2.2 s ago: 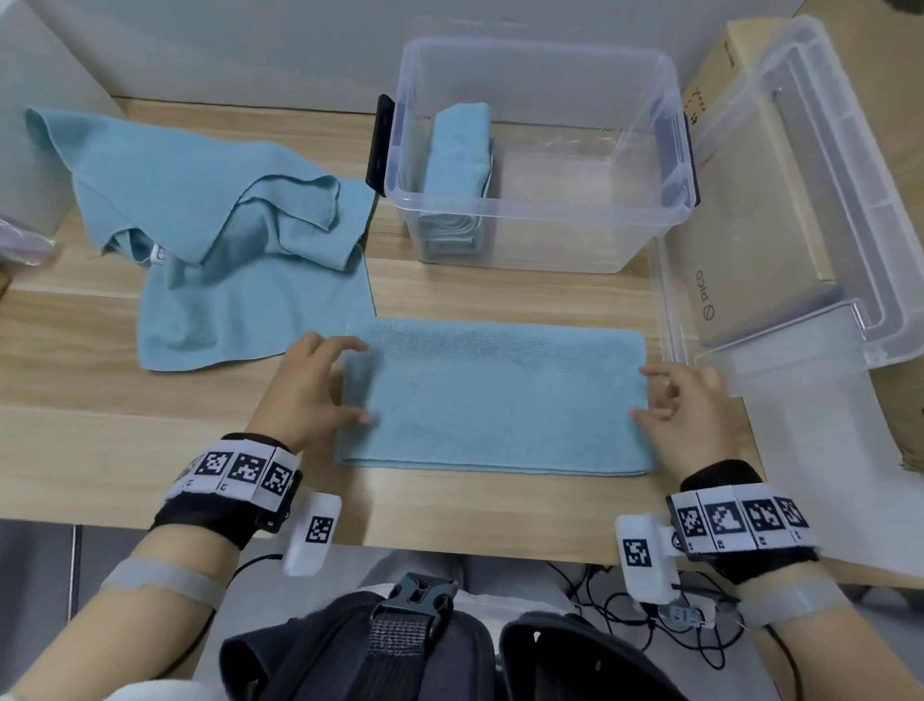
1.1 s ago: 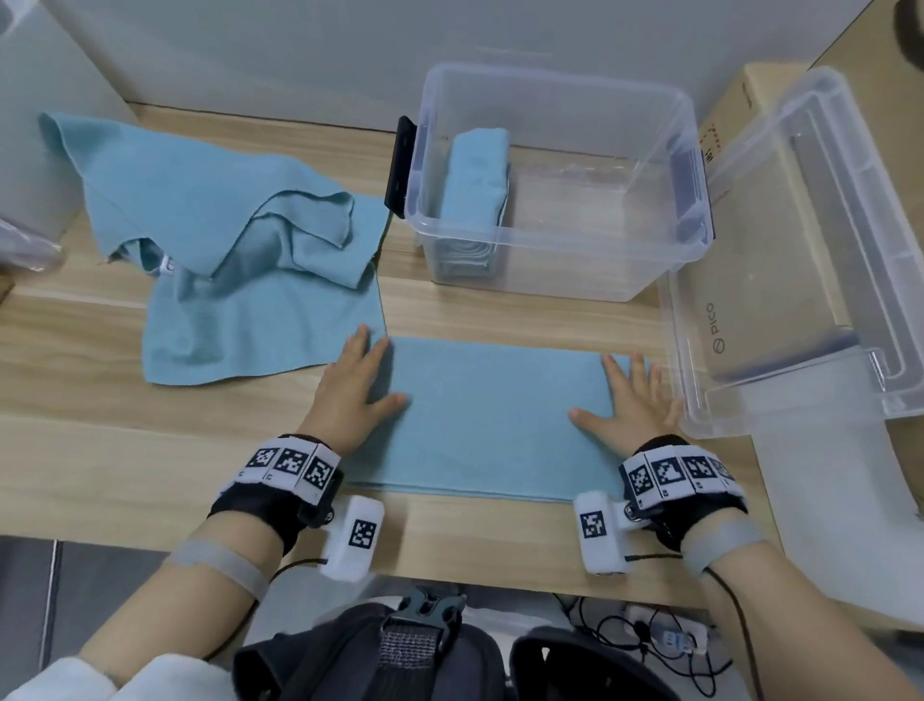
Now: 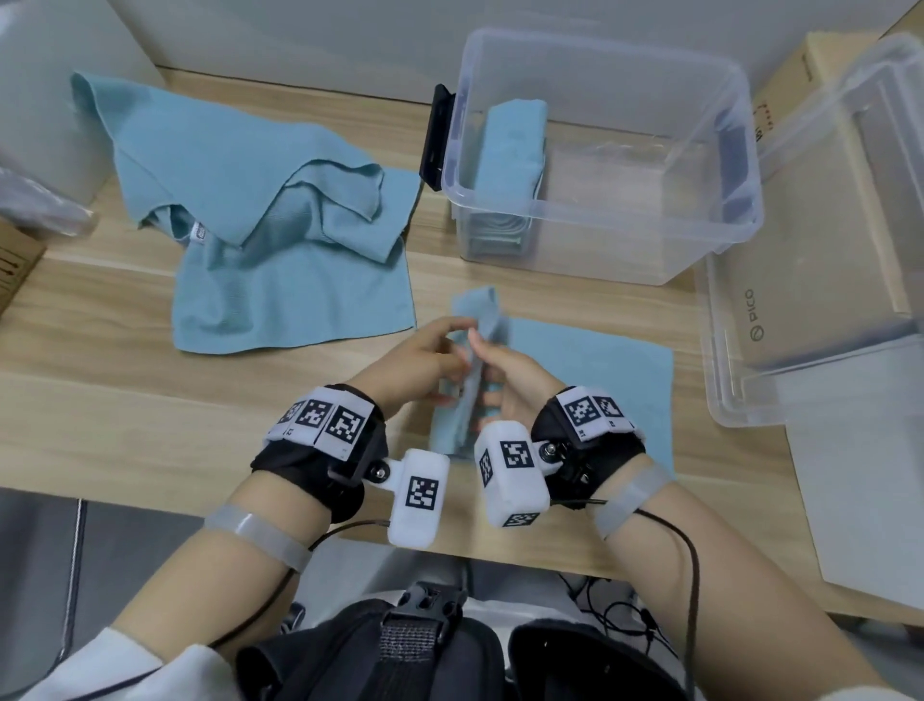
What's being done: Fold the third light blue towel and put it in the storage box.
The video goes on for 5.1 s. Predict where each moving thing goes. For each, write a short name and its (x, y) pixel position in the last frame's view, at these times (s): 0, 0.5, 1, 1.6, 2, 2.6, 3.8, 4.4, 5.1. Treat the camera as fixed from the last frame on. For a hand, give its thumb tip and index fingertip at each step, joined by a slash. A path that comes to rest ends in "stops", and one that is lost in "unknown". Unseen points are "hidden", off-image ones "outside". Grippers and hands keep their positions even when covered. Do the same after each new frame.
light blue towel: (546, 387) (555, 393) (554, 391) (581, 400) (582, 395) (550, 383) (546, 203) (504, 157) (497, 120)
left hand: (465, 366)/(482, 326) (451, 372)/(446, 348) (483, 361)/(494, 349) (515, 364)/(521, 357) (531, 370)/(542, 364) (535, 327)/(550, 335) (521, 158)/(514, 143) (468, 125)/(450, 92) (298, 182)/(286, 137)
right hand: (464, 340)/(454, 354) (489, 380)/(502, 373) (489, 363)/(515, 341) (559, 372)/(569, 370) (583, 365)/(611, 376) (546, 381)/(546, 365) (570, 144)/(565, 129) (516, 127)/(514, 140) (399, 80)/(394, 41)

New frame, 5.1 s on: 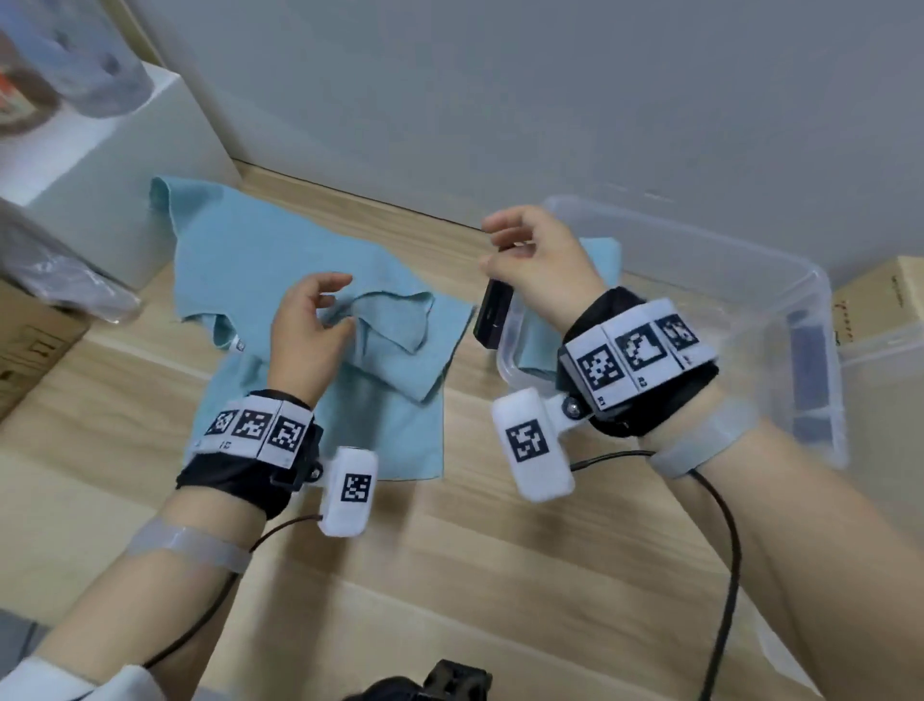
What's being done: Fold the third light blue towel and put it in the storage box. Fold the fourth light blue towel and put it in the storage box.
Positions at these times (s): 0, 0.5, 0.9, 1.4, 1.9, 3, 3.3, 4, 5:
light blue towel: (372, 405) (335, 382) (304, 343) (267, 364) (430, 537) (493, 658) (529, 556) (538, 693) (463, 546)
left hand: (352, 321)/(350, 278) (295, 335)/(302, 307) (276, 295)/(287, 275) (348, 328)/(343, 244) (405, 303)/(384, 308) (547, 468)/(485, 511) (468, 397)/(459, 423) outside/(25, 234) (316, 443)/(338, 426)
right hand: (476, 263)/(478, 227) (374, 443)/(360, 394) (359, 300)/(343, 291) (319, 146)/(293, 128) (464, 435)/(499, 283) (543, 473)/(548, 312) (699, 425)/(622, 354) outside (647, 505)/(631, 478)

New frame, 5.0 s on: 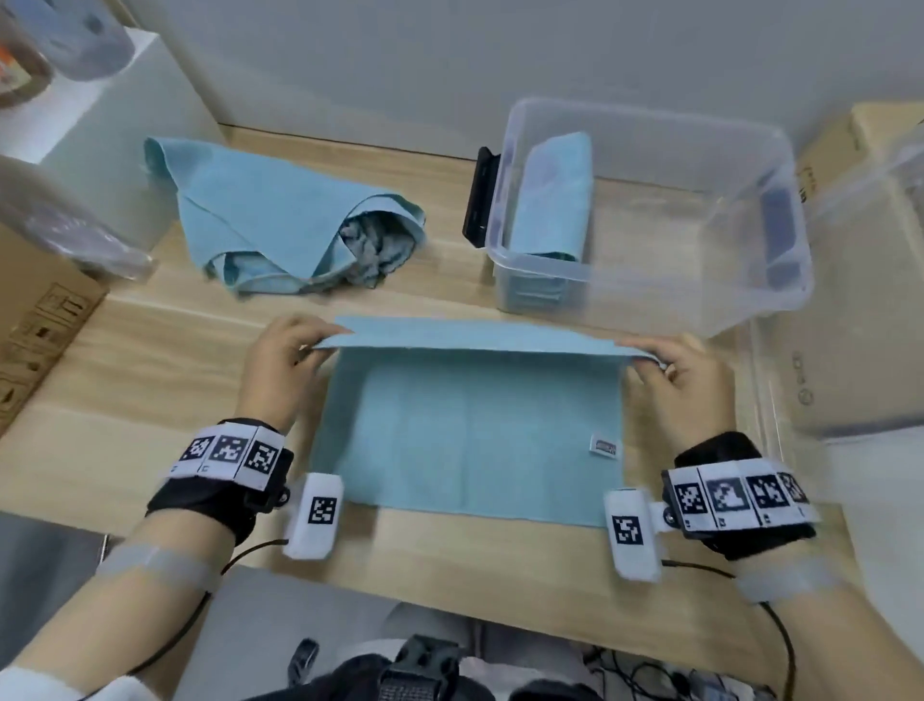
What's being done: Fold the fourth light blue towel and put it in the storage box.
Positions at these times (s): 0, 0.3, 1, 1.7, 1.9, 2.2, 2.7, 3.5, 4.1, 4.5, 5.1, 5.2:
light blue towel: (474, 412) (479, 427) (483, 390) (482, 389) (481, 392) (480, 387) (477, 391) (496, 398) (534, 399) (536, 402) (551, 401) (562, 403)
left hand: (330, 348)/(347, 331) (334, 457)/(365, 435) (340, 445)/(354, 419) (329, 440)/(352, 431) (305, 416)/(334, 407) (455, 355)/(467, 314) (428, 411)/(414, 322) (401, 384)/(384, 381) (467, 407)/(466, 337) (460, 411)/(473, 373) (493, 404)/(492, 361) (517, 411)/(522, 363)
right hand: (636, 358)/(619, 336) (598, 457)/(587, 447) (634, 457)/(613, 440) (642, 443)/(612, 438) (648, 426)/(617, 409) (493, 367)/(488, 320) (514, 419)/(562, 331) (444, 392)/(455, 365) (439, 369)/(436, 382) (491, 386)/(504, 366) (485, 383)/(501, 366) (502, 384)/(508, 375)

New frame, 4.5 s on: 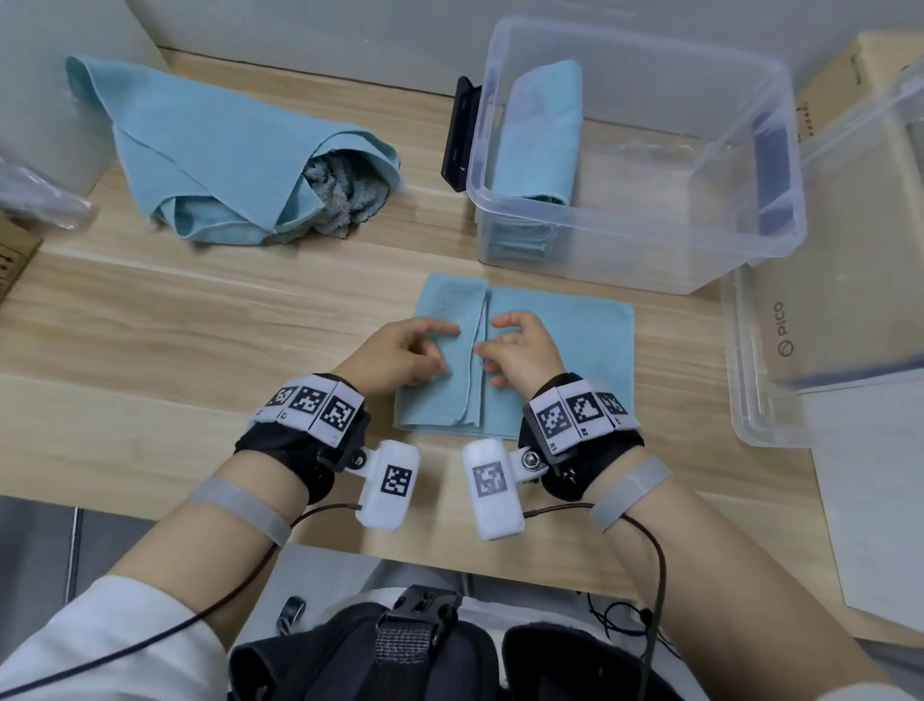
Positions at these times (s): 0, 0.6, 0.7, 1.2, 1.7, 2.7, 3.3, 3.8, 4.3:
light blue towel: (520, 358) (535, 357) (546, 358) (554, 361) (566, 359) (544, 336) (664, 102) (606, 171) (598, 176)
left hand: (441, 369)/(455, 330) (475, 360)/(474, 316) (501, 367)/(506, 318) (499, 362)/(496, 337) (521, 336)/(523, 342) (566, 317)/(565, 273) (578, 49)/(567, 29) (510, 133)/(493, 54) (510, 123)/(493, 53)
right hand: (474, 343)/(487, 322) (468, 339)/(483, 322) (485, 340)/(491, 331) (522, 341)/(547, 338) (513, 352)/(542, 328) (572, 291)/(593, 241) (666, 81)/(667, 68) (615, 174)/(623, 172) (586, 135)/(635, 132)

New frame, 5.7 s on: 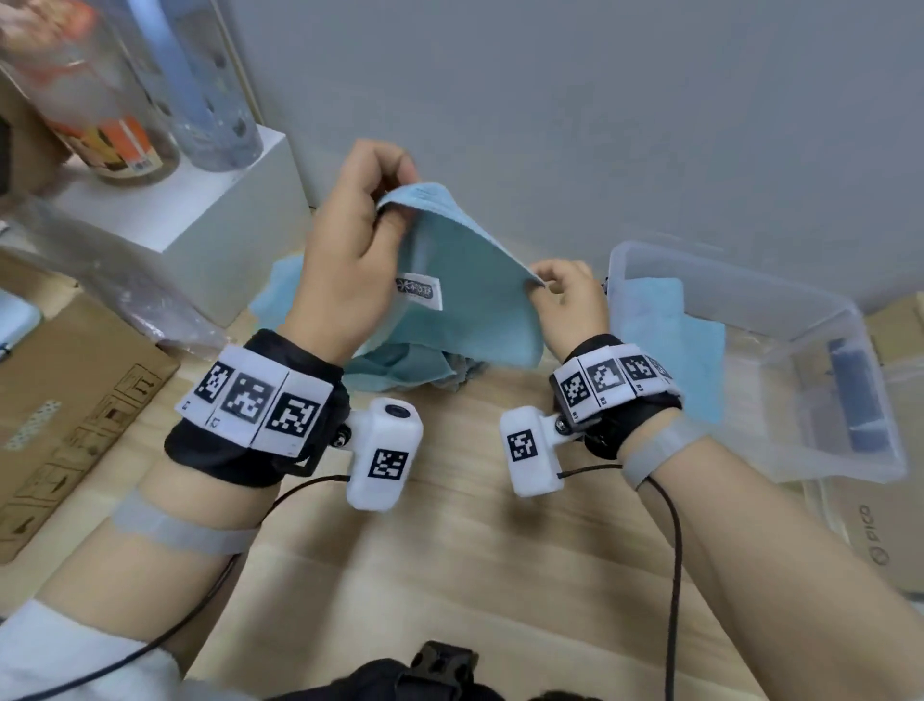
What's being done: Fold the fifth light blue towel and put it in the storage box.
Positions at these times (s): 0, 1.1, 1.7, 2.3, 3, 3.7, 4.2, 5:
light blue towel: (448, 289) (548, 540) (550, 571) (545, 522) (544, 523) (543, 520) (539, 528) (544, 520)
left hand: (401, 200)/(417, 187) (449, 360)/(448, 355) (433, 559)/(444, 554) (416, 574)/(425, 561) (401, 582)/(413, 579) (533, 530)/(532, 463) (498, 532)/(490, 438) (419, 488)/(403, 483)
right hand: (526, 280)/(517, 276) (699, 459)/(686, 434) (698, 604)/(689, 604) (660, 615)/(656, 601) (685, 642)/(659, 633) (522, 514)/(532, 455) (591, 537)/(639, 477) (487, 497)/(492, 483)

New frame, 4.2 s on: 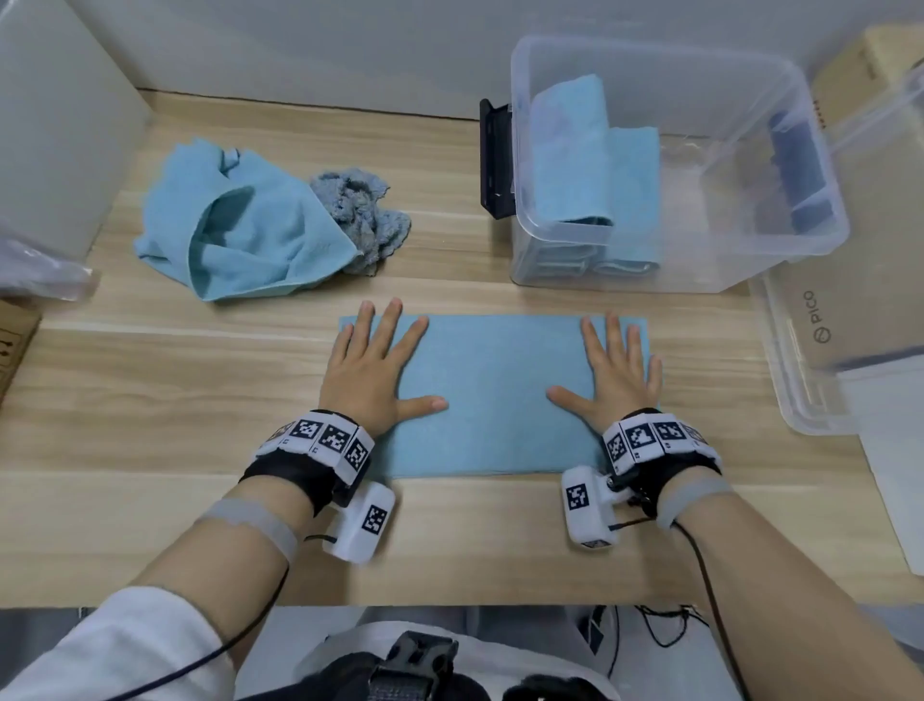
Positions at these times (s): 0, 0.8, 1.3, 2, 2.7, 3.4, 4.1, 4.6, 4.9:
light blue towel: (494, 393) (498, 387) (529, 386) (536, 389) (567, 391) (616, 391) (609, 373) (666, 245) (729, 110)
left hand: (445, 404)/(422, 314) (353, 382)/(333, 380) (441, 390)/(434, 336) (432, 390)/(431, 375) (491, 377)/(489, 359) (599, 347)/(604, 349) (642, 366)/(641, 336) (690, 198)/(686, 166) (605, 95)/(570, 52)
right hand: (544, 388)/(586, 318) (423, 372)/(432, 359) (424, 349)/(423, 370) (460, 385)/(465, 356) (544, 394)/(559, 370) (605, 389)/(603, 369) (629, 352)/(626, 342) (681, 224)/(692, 180) (744, 91)/(760, 61)

